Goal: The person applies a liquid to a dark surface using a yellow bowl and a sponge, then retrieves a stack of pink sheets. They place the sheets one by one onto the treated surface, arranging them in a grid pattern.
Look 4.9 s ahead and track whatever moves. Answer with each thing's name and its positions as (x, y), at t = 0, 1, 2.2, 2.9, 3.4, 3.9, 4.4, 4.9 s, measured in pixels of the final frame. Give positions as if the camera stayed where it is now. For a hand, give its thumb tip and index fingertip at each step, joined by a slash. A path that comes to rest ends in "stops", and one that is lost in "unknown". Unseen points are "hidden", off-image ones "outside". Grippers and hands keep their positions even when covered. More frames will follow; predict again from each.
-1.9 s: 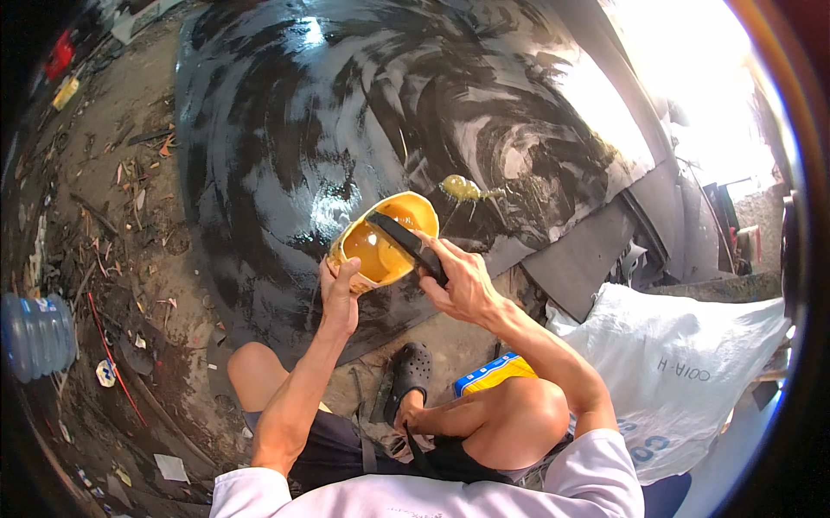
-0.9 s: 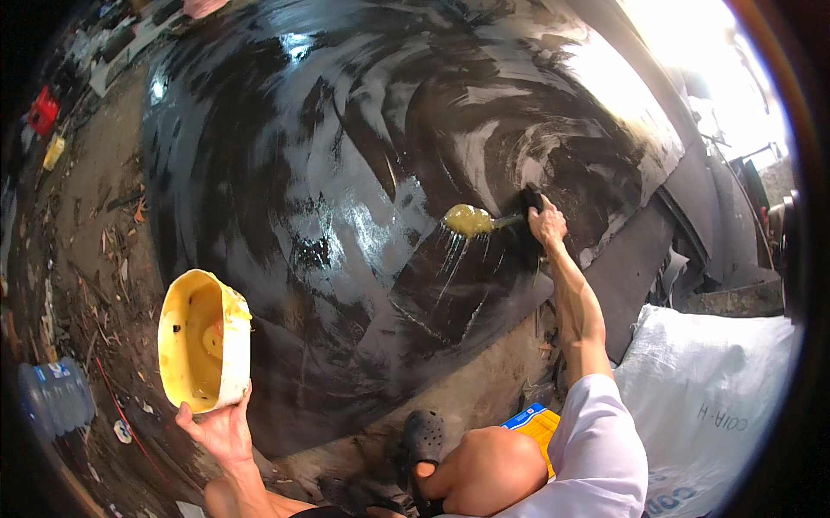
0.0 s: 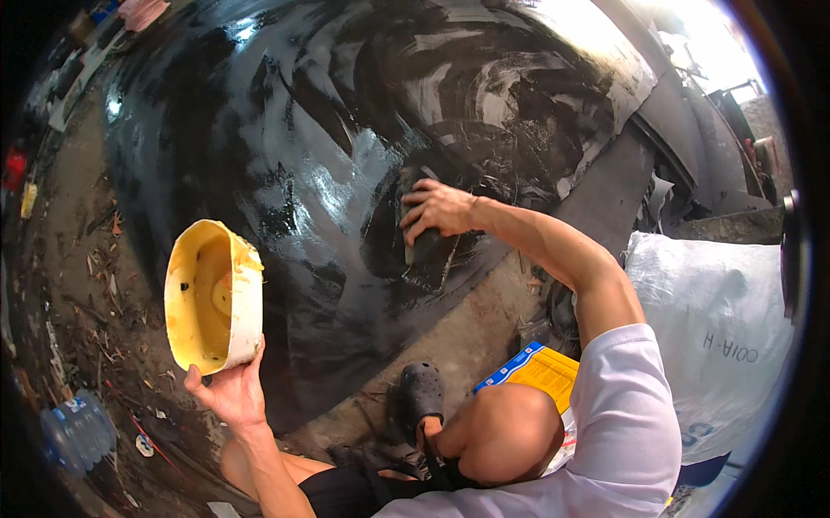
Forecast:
yellow plastic glue bowl: (214, 297) (211, 302) (245, 285) (239, 289) (144, 377) hidden hidden hidden
black glue spreader sponge: (423, 220) (430, 233) (223, 334) (126, 278) hidden hidden hidden (317, 151)
left hand: (188, 369)/(201, 323) (191, 375)/(199, 324) (237, 339)/(242, 302) (226, 335)/(236, 294) (181, 444)/(189, 385) unknown
right hand: (441, 232)/(408, 243) (449, 254)/(432, 219) (296, 337)/(202, 331) (246, 314)/(113, 282) unknown

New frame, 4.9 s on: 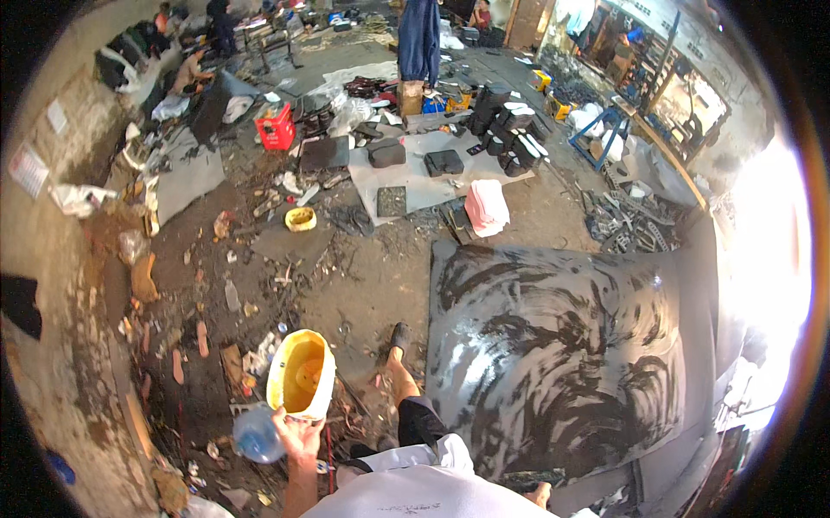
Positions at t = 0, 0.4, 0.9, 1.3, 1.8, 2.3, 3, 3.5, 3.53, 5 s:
yellow plastic glue bowl: (301, 376) (313, 248) (318, 165) (373, 126) (433, 135) (436, 141) stops
black glue spreader sponge: (533, 479) (541, 338) (503, 174) (479, 144) (457, 133) (456, 134) (446, 140) (444, 145) (446, 145) (450, 137)
glue-stained dark square board: (392, 201) (392, 201) (392, 201) (392, 201) (392, 201) (392, 201) (392, 201) (393, 205) (392, 201) (439, 138)
left hand: (277, 409)/(289, 395) (281, 281)/(297, 276) (295, 185)/(302, 189) (355, 133)/(355, 140) (419, 137)/(413, 141) (419, 138)/(413, 145) (399, 212)/(374, 216) (388, 206)/(375, 208) (386, 202)/(375, 205) (423, 127)/(422, 133)
right hand: (539, 481)/(531, 486) (547, 349)/(545, 355) (522, 189)/(520, 197) (496, 159)/(493, 163) (462, 143)/(468, 151) (462, 143)/(468, 151) (461, 149)/(463, 155) (457, 155)/(459, 161) (457, 156)/(460, 162) (449, 140)/(456, 146)

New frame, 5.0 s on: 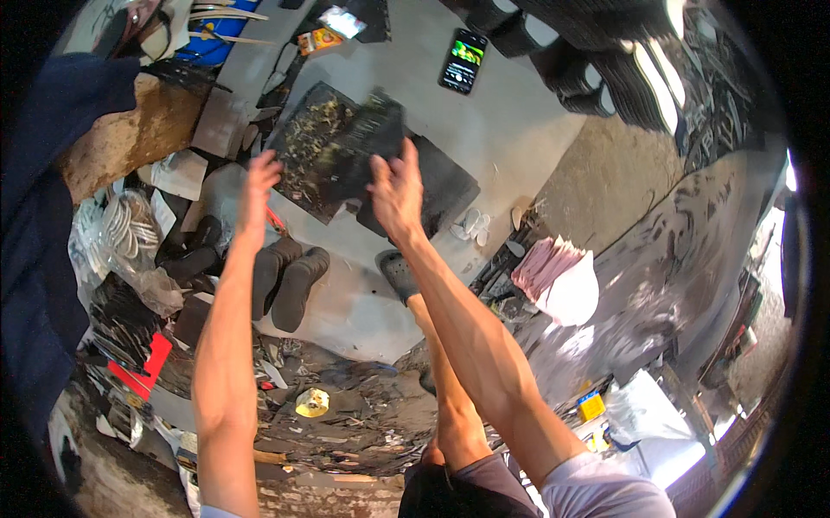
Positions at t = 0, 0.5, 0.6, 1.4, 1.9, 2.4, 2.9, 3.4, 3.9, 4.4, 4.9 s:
black glue spreader sponge: (367, 145) (314, 147) stops
black foam block: (434, 190) (434, 190) (411, 191) (423, 330) (415, 303) (422, 309) stops
stack of pink sheets: (558, 280) (558, 280) (558, 280) (558, 280) (558, 280) (552, 290) (564, 284) (569, 292) (566, 284) stops
left hand: (255, 169)/(267, 159) (352, 253)/(348, 250) (364, 231)/(360, 229) (394, 349)/(376, 337) (382, 311)/(363, 301) (522, 223)/(519, 212) (519, 219)/(523, 209) (533, 237)/(540, 223) (542, 235)/(539, 224) (541, 238)/(538, 227) (545, 247)/(539, 228)
right hand: (372, 160)/(398, 140) (446, 198)/(469, 175) (448, 178)/(470, 156) (455, 337)/(465, 323) (454, 325)/(456, 311) (565, 286)/(557, 272) (579, 291)/(570, 267) (588, 294)/(583, 271) (575, 279)/(566, 263) (590, 281)/(577, 258) (578, 281)/(574, 264)

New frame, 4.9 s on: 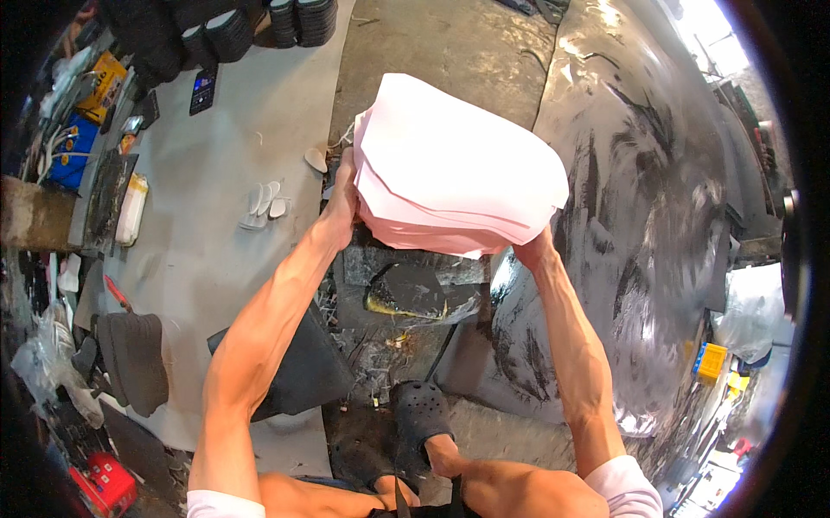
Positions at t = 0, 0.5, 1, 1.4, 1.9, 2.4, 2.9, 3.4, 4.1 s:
stack of pink sheets: (458, 166) (457, 163) (471, 164) (524, 148) (536, 149) (581, 178) (305, 232) (214, 318) (195, 358)
left hand: (354, 141)/(376, 153) (357, 132)/(378, 140) (369, 134)/(392, 141) (424, 106)/(445, 111) (444, 105)/(455, 83) (488, 126)/(495, 90) (241, 347)/(177, 291) (208, 365)/(161, 346) (181, 384)/(133, 371)
right hand: (535, 196)/(517, 186) (529, 192)/(514, 184) (526, 209)/(519, 189) (582, 205)/(566, 182) (594, 197)/(577, 174) (647, 219)/(625, 194) (549, 194)/(500, 176) (365, 246)/(334, 231) (311, 303)/(299, 278)

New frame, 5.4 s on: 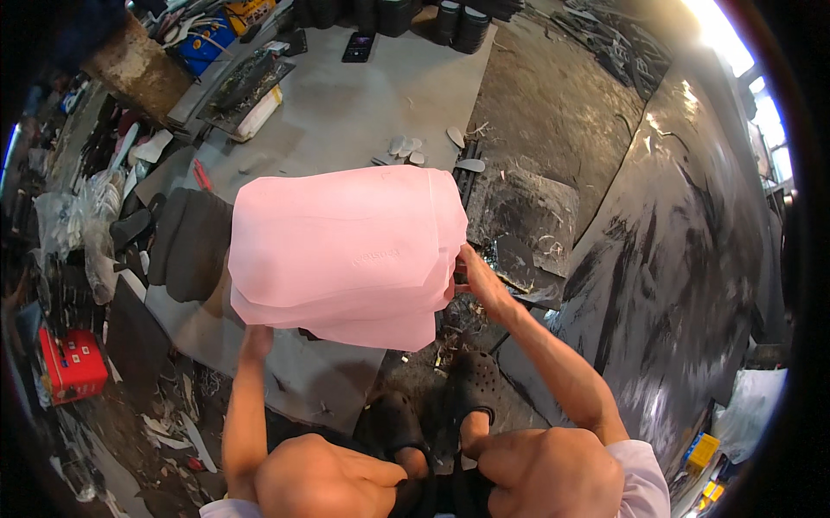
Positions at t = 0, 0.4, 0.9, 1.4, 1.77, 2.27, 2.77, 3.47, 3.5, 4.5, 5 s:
stack of pink sheets: (348, 254) (346, 255) (323, 275) (406, 388) (543, 503) (544, 509) (557, 494) outside stops
left hand: (262, 301)/(264, 280) (262, 274)/(248, 255) (259, 277)/(235, 260) (332, 357)/(299, 314) (512, 484)/(494, 453) (501, 504)/(479, 482) (606, 459)/(589, 445) outside/(564, 482) outside/(564, 480) outside unknown
right hand: (463, 242)/(449, 247) (450, 257)/(439, 254) (430, 283)/(425, 262) (576, 423)/(554, 391) (618, 502)/(596, 492) outside/(567, 515) (572, 513)/(563, 506) outside outside outside unknown

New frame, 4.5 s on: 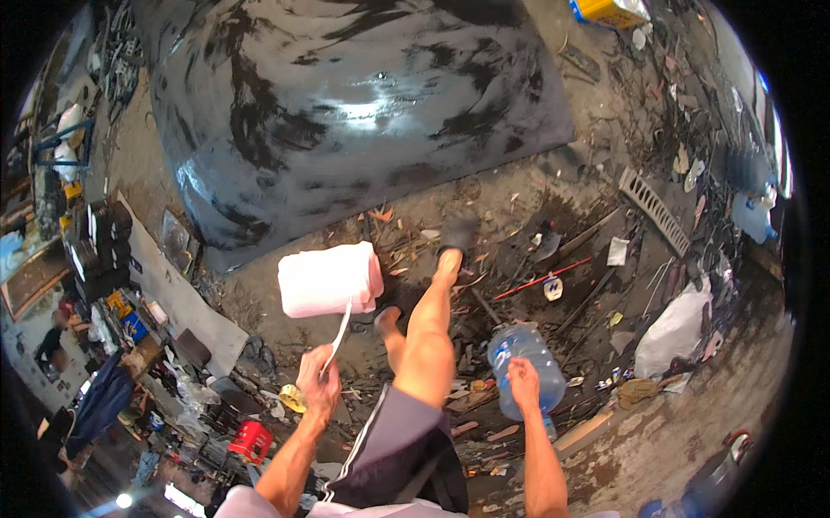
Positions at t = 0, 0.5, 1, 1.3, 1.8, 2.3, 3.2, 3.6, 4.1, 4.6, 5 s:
single pink sheet: (338, 337) (512, 202) (657, 68) (707, 119) (658, 106) (574, 111) (536, 109) (532, 105) (552, 54) (551, 77) (544, 102)
left hand: (330, 357)/(331, 350) (503, 269)/(499, 234) (524, 315)/(511, 315) (592, 303)/(579, 303) (582, 303)/(572, 301) (554, 167)/(542, 168) (555, 145)/(553, 150) (549, 146)/(546, 149) (576, 114)/(564, 109) (560, 131)/(562, 129) (552, 140)/(543, 129)
right hand: (507, 367)/(510, 361) (560, 250)/(521, 215) (681, 71)/(666, 50) (720, 114)/(709, 92) (683, 100)/(667, 82) (592, 97)/(561, 91) (535, 73)/(529, 70) (532, 66)/(524, 63) (569, 31)/(560, 21) (565, 54)/(554, 48) (555, 82)/(540, 79)

